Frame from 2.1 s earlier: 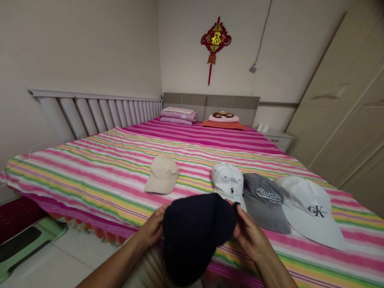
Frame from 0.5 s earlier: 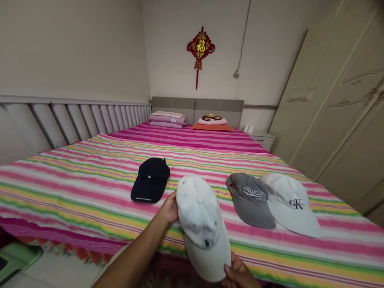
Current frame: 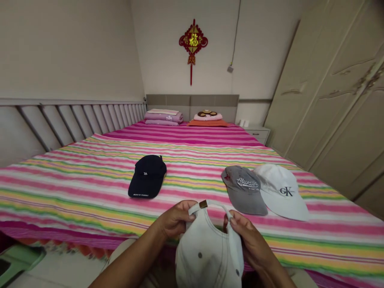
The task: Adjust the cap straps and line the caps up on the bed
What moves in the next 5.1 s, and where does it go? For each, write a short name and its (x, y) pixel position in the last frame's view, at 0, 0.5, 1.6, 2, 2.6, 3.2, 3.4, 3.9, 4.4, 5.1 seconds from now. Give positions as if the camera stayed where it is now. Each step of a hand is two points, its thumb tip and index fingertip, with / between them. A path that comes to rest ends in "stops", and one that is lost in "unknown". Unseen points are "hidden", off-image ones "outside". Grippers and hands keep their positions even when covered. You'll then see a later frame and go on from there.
white cap with polo logo: (209, 252) (216, 261) (212, 259) (204, 257) (204, 245) (162, 158) (151, 156) (144, 175) (147, 177) (147, 177)
gray Always cap: (244, 188) (244, 188) (244, 188) (244, 188) (244, 188) (244, 188) (244, 188) (244, 188) (240, 186) (198, 237)
left hand: (195, 219)/(201, 214) (209, 220)/(208, 222) (195, 216)/(196, 218) (191, 210)/(190, 213) (187, 237)/(191, 239) (152, 145)/(153, 143) (144, 146)/(146, 147) (139, 164)/(141, 168) (132, 157)/(130, 154) (189, 195)/(195, 190)
right hand: (228, 219)/(226, 224) (228, 222)/(230, 228) (232, 211)/(237, 220) (228, 204)/(225, 210) (216, 215)/(220, 209) (233, 211)/(231, 210) (239, 216)/(239, 216) (250, 208)/(255, 205) (243, 203)/(250, 203) (230, 261)/(232, 264)

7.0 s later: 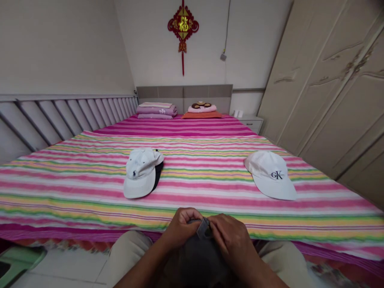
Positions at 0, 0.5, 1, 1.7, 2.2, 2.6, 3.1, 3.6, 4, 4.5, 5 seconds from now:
gray Always cap: (201, 256) (203, 256) (202, 257) (204, 256) (207, 255) (203, 251) (211, 229) (171, 179) (141, 156) (139, 169) (140, 174)
left hand: (205, 222)/(203, 225) (205, 220)/(200, 224) (206, 223)/(203, 229) (206, 226)/(203, 228) (195, 218)/(193, 219) (187, 206)/(185, 207) (185, 260)/(194, 248) (154, 173)/(158, 167) (121, 162)/(123, 156) (124, 183)/(123, 176) (122, 186)/(120, 181)
right hand: (214, 223)/(206, 224) (211, 226)/(202, 214) (212, 224)/(207, 227) (213, 220)/(207, 219) (218, 210)/(221, 222) (213, 217)/(213, 221) (223, 203)/(221, 198) (234, 194)/(234, 192) (234, 210)/(232, 209) (233, 209)/(232, 208) (244, 205)/(246, 202)

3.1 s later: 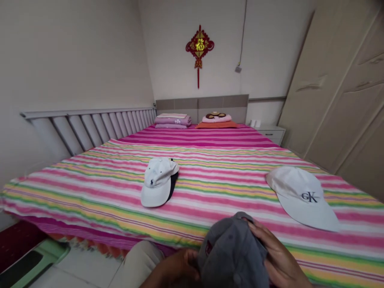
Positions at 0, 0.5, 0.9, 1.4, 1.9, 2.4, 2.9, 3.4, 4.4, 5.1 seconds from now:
gray Always cap: (233, 254) (188, 191) (159, 165) (157, 178) (157, 183) stops
white CK cap: (302, 196) (302, 196) (302, 196) (302, 196) (302, 196) (303, 194) (255, 190) (222, 255) (229, 284) (214, 269)
left hand: (201, 285)/(211, 273) (172, 183)/(175, 177) (141, 170)/(144, 164) (142, 190)/(142, 183) (140, 193)/(139, 188) unknown
right hand: (247, 226)/(243, 218) (257, 214)/(257, 212) (257, 233)/(254, 232) (256, 233)/(254, 231) (270, 229)/(272, 226) (318, 214)/(321, 215) (267, 222)/(270, 218) (258, 267)/(261, 274) (229, 227)/(235, 237) (239, 242)/(237, 249)

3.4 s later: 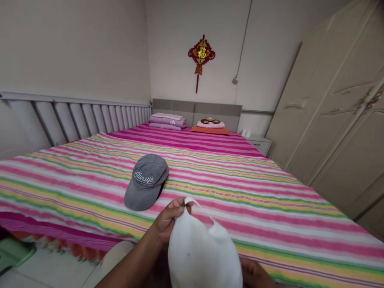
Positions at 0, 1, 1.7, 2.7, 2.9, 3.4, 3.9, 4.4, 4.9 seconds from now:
white CK cap: (203, 252) (208, 277) (195, 265) (177, 197) (152, 152) (145, 171) (146, 177) (148, 173) (148, 172)
left hand: (183, 210)/(188, 203) (204, 240)/(205, 241) (187, 218)/(189, 222) (156, 182)/(155, 178) (142, 150)/(141, 144) (133, 164)/(130, 159) (130, 176)/(123, 171) (139, 200)/(141, 184) (138, 193)/(146, 182)
right hand: (235, 267)/(238, 275) (212, 228)/(217, 237) (220, 242)/(218, 249) (226, 211)/(221, 213) (226, 218)/(223, 221) (222, 218)/(221, 222) stops

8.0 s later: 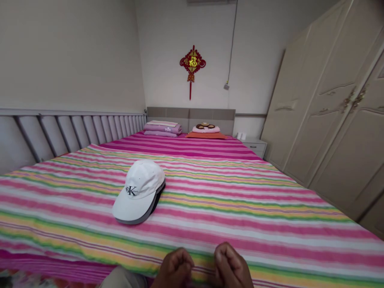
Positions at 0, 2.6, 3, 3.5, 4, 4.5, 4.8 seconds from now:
white CK cap: (140, 189) (144, 168) (180, 233) (190, 244) (195, 263) (204, 287) outside
left hand: (192, 261)/(190, 266) (138, 210)/(134, 200) outside/(178, 272) (153, 257)/(162, 248) (154, 237)/(165, 235) (175, 250)/(181, 251) (184, 259)/(188, 252)
right hand: (217, 250)/(215, 263) (192, 261)/(195, 276) (191, 245)/(183, 231) (216, 239)/(209, 227) (229, 264)/(216, 250) (237, 260)/(228, 266) (239, 272)/(234, 269)

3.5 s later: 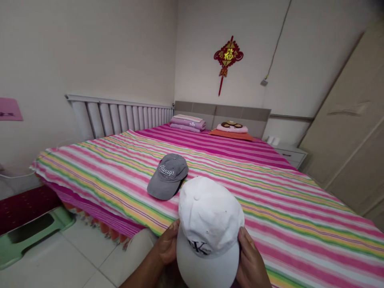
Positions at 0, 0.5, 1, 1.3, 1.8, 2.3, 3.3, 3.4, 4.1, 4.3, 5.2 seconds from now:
white CK cap: (209, 227) (214, 243) (222, 261) (223, 264) (226, 279) (229, 283) outside outside outside outside outside
left hand: (180, 226)/(187, 222) (182, 210)/(190, 213) (201, 225)/(205, 228) (209, 233)/(211, 230) (223, 237)/(219, 238) (236, 241)/(228, 241) (220, 226)/(220, 222) (221, 227)/(219, 223) (223, 232)/(220, 225) (222, 234)/(220, 226) (224, 238)/(220, 229)
right hand: (238, 228)/(231, 217) (250, 253)/(237, 238) (259, 251)/(248, 255) (261, 261)/(256, 258) (270, 250)/(257, 258) (239, 239)/(240, 248) (244, 233)/(249, 250) (244, 234)/(248, 251) (239, 235)/(244, 252) (237, 234)/(238, 251) (237, 240)/(238, 251)

